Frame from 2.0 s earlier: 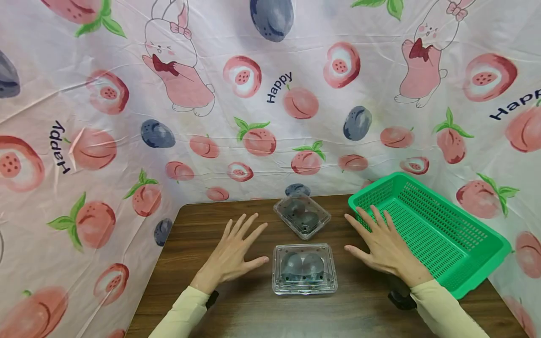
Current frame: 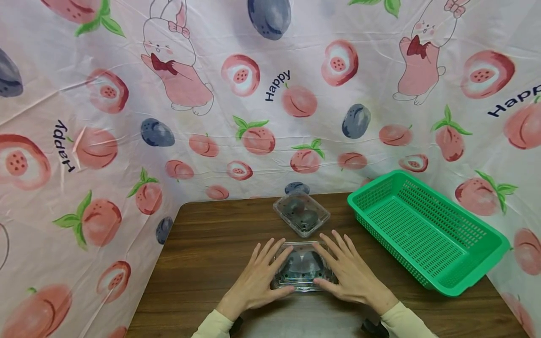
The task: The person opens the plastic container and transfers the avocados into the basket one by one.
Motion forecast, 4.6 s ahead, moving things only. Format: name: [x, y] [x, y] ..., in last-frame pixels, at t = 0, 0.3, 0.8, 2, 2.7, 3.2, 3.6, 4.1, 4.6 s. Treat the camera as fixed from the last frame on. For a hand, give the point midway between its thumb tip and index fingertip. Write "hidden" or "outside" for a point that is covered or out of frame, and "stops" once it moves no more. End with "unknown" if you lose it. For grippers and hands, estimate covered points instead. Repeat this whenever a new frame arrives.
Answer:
right hand: [303, 260] [299, 267] stops

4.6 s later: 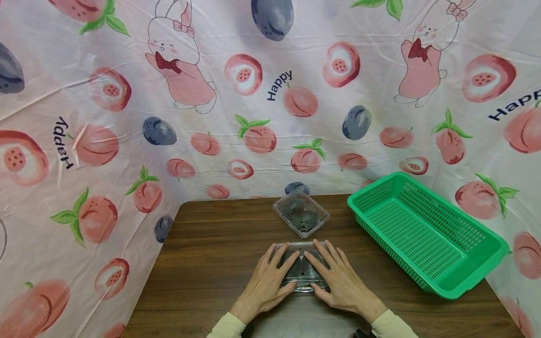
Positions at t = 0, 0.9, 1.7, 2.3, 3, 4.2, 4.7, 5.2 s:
left hand: [289, 265] [288, 264] [288, 263] [288, 262] [288, 260] [288, 263] [286, 259] [280, 253]

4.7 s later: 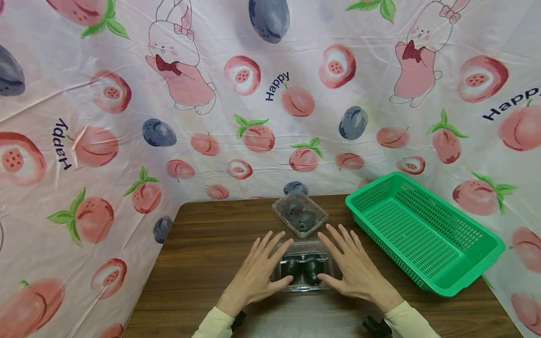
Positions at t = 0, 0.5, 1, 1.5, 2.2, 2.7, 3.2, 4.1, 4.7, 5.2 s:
clear plastic clamshell container: [302, 266] [302, 264] [302, 259] [303, 255] stops
left hand: [284, 257] [278, 251] [277, 244] [277, 237] [277, 227] [277, 223] [277, 219] stops
right hand: [308, 253] [317, 252] [321, 256] [317, 262] [311, 265] stops

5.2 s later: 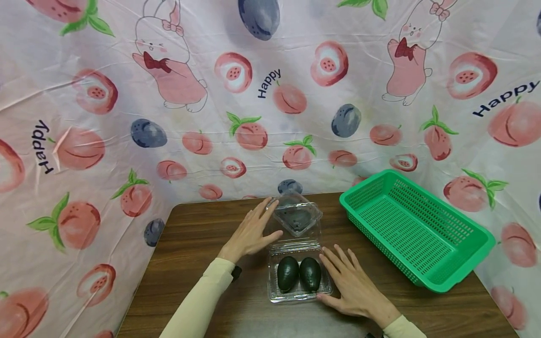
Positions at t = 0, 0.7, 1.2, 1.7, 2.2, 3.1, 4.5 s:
left hand: [271, 215] [268, 229] [267, 249] [270, 266] [270, 275] stops
right hand: [309, 273] [308, 273] [309, 273] [308, 273] [308, 274] [306, 272] [292, 272]

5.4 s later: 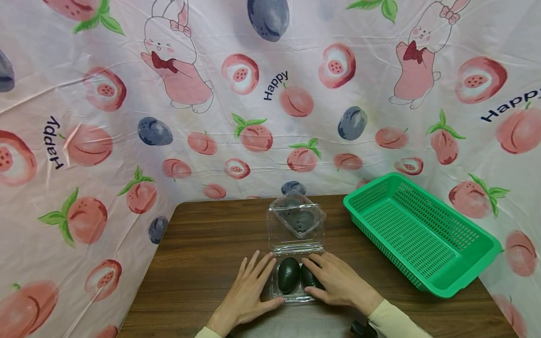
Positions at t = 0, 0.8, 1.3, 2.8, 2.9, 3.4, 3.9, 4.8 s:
dark green avocado: [310, 275] [309, 274] [309, 273] [311, 266] [311, 265] [312, 259] [318, 249] [338, 225]
right hand: [295, 272] [292, 274] [292, 273] [291, 262] [291, 261] [293, 256] [299, 247] [320, 224]

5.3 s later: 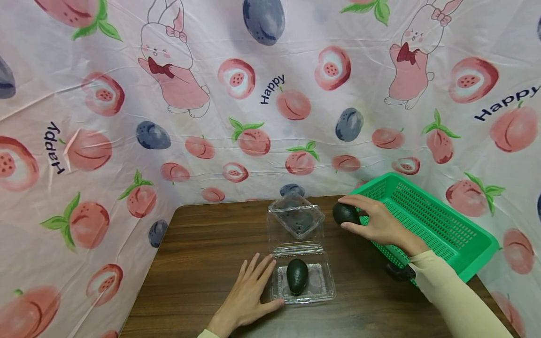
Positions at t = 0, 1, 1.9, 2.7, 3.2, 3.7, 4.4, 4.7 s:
dark green avocado: [347, 215] [364, 201] [379, 194] [387, 196] [391, 198] [391, 201] stops
right hand: [331, 214] [349, 200] [363, 192] [372, 193] [376, 195] [375, 198] stops

